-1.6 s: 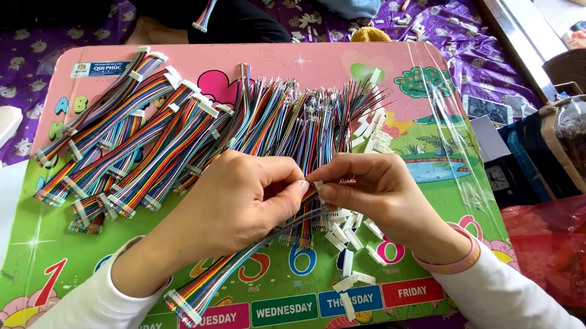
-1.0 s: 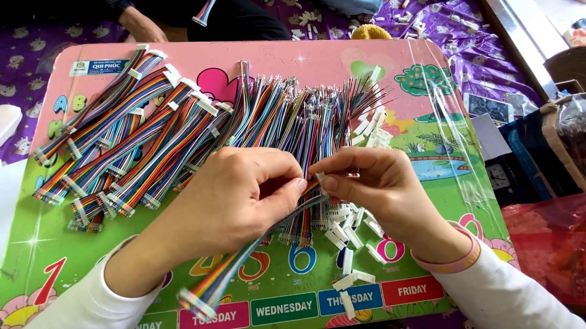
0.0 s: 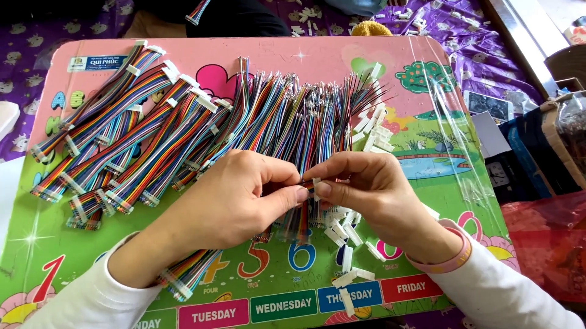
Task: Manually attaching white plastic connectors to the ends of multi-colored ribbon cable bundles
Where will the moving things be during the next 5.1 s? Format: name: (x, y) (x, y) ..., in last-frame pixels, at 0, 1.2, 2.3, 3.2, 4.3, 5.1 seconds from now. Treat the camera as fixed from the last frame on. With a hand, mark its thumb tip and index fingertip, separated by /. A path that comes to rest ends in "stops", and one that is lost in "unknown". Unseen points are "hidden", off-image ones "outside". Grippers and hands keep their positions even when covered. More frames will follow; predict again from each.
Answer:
rainbow ribbon cable: (209, 256) (287, 152) (309, 155) (307, 159) (308, 159) (304, 175)
white plastic connector: (317, 188) (319, 77) (326, 80) (321, 82) (322, 84) (299, 94)
left hand: (301, 196)/(279, 215) (293, 157)/(298, 157) (304, 168)/(320, 154) (295, 175)/(318, 152) (297, 172)/(316, 156) (303, 166)/(309, 168)
right hand: (321, 194)/(310, 177) (310, 200)/(298, 201) (314, 200)/(310, 204) (313, 202)/(308, 200) (313, 202)/(308, 201) (310, 206)/(312, 208)

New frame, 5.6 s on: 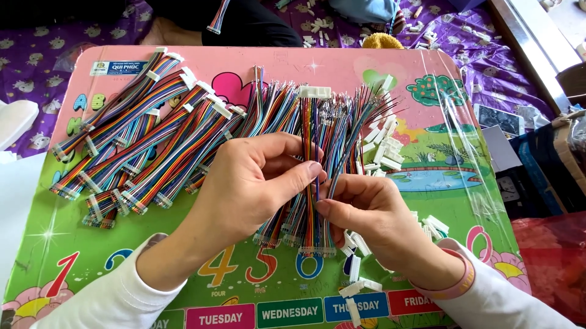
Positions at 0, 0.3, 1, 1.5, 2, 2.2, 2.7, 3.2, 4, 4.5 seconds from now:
rainbow ribbon cable: (316, 178) (314, 172) (359, 139) (363, 156) (324, 212) (312, 236) (275, 264) (276, 254) (278, 246) (278, 248)
white plastic connector: (316, 92) (320, 92) (430, 49) (436, 102) (362, 144) (347, 149) (335, 170) (327, 170) stops
left hand: (311, 174)/(321, 165) (316, 176)/(321, 167) (317, 197)/(322, 205) (296, 216)/(297, 226) (351, 205)/(352, 198) (344, 196)/(346, 195) (333, 212)/(333, 212) (336, 204)/(333, 214) (328, 199)/(331, 204) (331, 203)/(332, 208)
right hand: (323, 208)/(320, 209) (323, 207)/(319, 209) (337, 191)/(336, 198) (434, 130)/(423, 125) (369, 185)/(367, 178) (361, 192)/(354, 182) (361, 183)/(352, 178) (364, 172)/(344, 178) (354, 176)/(343, 181) (357, 182)/(343, 182)

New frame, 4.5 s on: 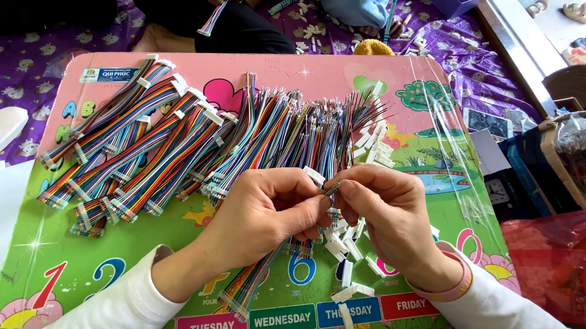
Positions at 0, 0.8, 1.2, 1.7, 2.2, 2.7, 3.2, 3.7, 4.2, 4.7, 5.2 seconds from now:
rainbow ribbon cable: (270, 254) (269, 254) (270, 255) (271, 256) (272, 257) (276, 249) (246, 272) (243, 275) (307, 193) (312, 195) (313, 196)
white plastic connector: (313, 175) (311, 172) (311, 174) (311, 171) (312, 175) (310, 175) (318, 183) (318, 183) (324, 188) stops
left hand: (322, 209)/(323, 214) (319, 205)/(322, 212) (320, 205)/(323, 209) (321, 208)/(326, 210) (323, 212)/(326, 216) (322, 198)/(328, 206) (323, 214)/(326, 218) (322, 216)/(327, 221) (311, 230)/(310, 240) (307, 215)/(300, 233) (308, 215)/(299, 235)
right hand: (347, 188)/(334, 188) (349, 185)/(337, 185) (346, 189)/(336, 182) (345, 191)/(337, 184) (354, 184)/(336, 190) (344, 183)/(331, 184) (354, 151)/(343, 129) (330, 190)/(317, 188) (334, 188)/(330, 193) (339, 191)/(328, 193) (336, 194)/(329, 198)

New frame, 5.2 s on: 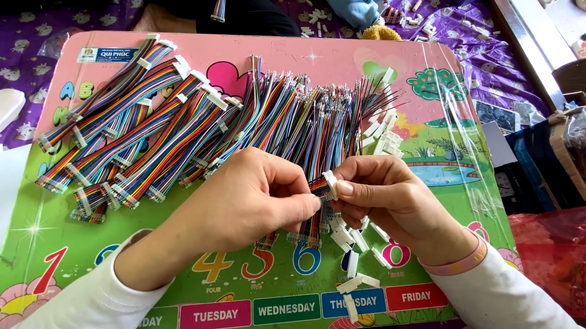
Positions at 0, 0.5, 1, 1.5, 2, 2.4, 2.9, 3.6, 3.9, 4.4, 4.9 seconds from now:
rainbow ribbon cable: (318, 187) (312, 188) (311, 182) (320, 167) (321, 166) (320, 151) (173, 102) hidden hidden hidden hidden
white plastic connector: (331, 184) (324, 183) (323, 180) (335, 165) (333, 163) (363, 136) (203, 78) hidden hidden hidden hidden
rainbow ribbon cable: hidden hidden hidden hidden hidden hidden hidden hidden (333, 163) (301, 104) (325, 106)
white plastic connector: hidden hidden hidden hidden hidden hidden hidden (400, 158) (403, 159) (402, 162) (444, 127)
left hand: (313, 207)/(303, 227) (306, 208)/(294, 226) (307, 199)/(302, 219) (310, 180)/(305, 195) (316, 180)/(312, 195) (300, 169)/(308, 158) (189, 101)/(187, 80) (349, 251)/(352, 200) (324, 227)/(324, 219) (226, 80)/(229, 63) (280, 144)/(267, 125)
right hand: (342, 186)/(335, 190) (337, 185)/(331, 190) (337, 183)/(333, 188) (349, 172)/(343, 174) (346, 173)/(340, 174) (385, 144)/(374, 149) (434, 164)/(425, 141) (405, 168)/(398, 154) (405, 169)/(398, 154) (406, 177)/(397, 161) (465, 133)/(462, 125)

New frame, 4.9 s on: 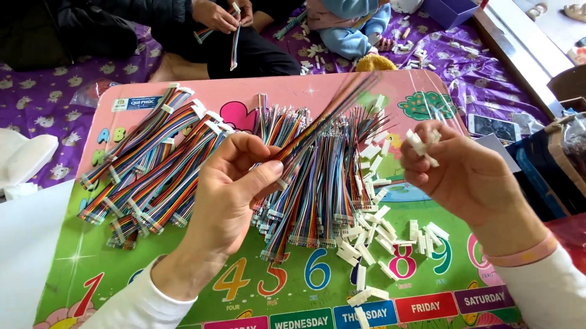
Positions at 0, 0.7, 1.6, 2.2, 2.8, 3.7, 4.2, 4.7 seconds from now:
rainbow ribbon cable: (311, 134) (329, 135) (275, 150) (262, 220) (301, 252) (296, 257) (298, 262) (297, 262)
white plastic connector: (418, 146) (348, 196) (342, 213) hidden hidden hidden hidden hidden
white plastic connector: (430, 139) hidden hidden hidden (294, 189) stops
left hand: (275, 170)/(263, 154) (303, 191)/(297, 175) (300, 192)/(321, 187) (257, 171)/(278, 162) (321, 226)/(335, 221) (319, 224)/(331, 224) (320, 229)/(334, 228) (321, 224)/(334, 229)
right hand: (437, 150)/(433, 143) (314, 202)/(307, 206) (311, 222)/(331, 231) (312, 244)/(299, 244) (331, 197)/(314, 203) (328, 200)/(311, 199) (329, 191)/(304, 207) (324, 199)/(310, 202)

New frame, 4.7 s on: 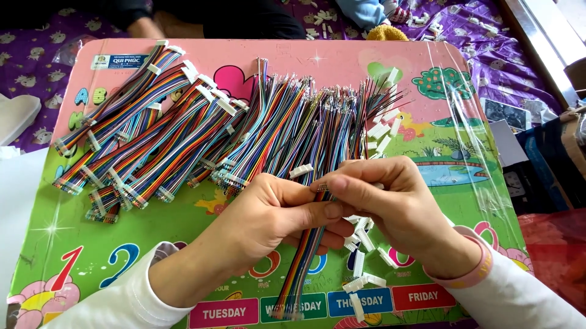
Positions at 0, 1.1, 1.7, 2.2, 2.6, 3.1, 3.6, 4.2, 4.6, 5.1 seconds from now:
rainbow ribbon cable: (305, 251) (272, 221) (263, 224) (260, 235) (257, 231) (254, 230) (249, 229) (305, 201) stops
white plastic connector: hidden (355, 157) (333, 200) (328, 190) (330, 196) stops
left hand: (333, 211)/(346, 218) (316, 184)/(327, 191) (307, 215)/(313, 224) (305, 227)/(306, 242) (301, 220)/(302, 233) (300, 218)/(302, 228) (298, 217)/(298, 230) (294, 215)/(297, 231) (299, 216)/(298, 232) (298, 213)/(303, 225)
right hand: (338, 185)/(321, 187) (373, 157)/(332, 123) (327, 224)/(326, 236) (338, 190)/(329, 195) (344, 196)/(326, 192) (341, 196)/(324, 191) (337, 199)/(323, 193) (334, 201)/(322, 191) (339, 194)/(326, 187) (337, 195)/(326, 188)

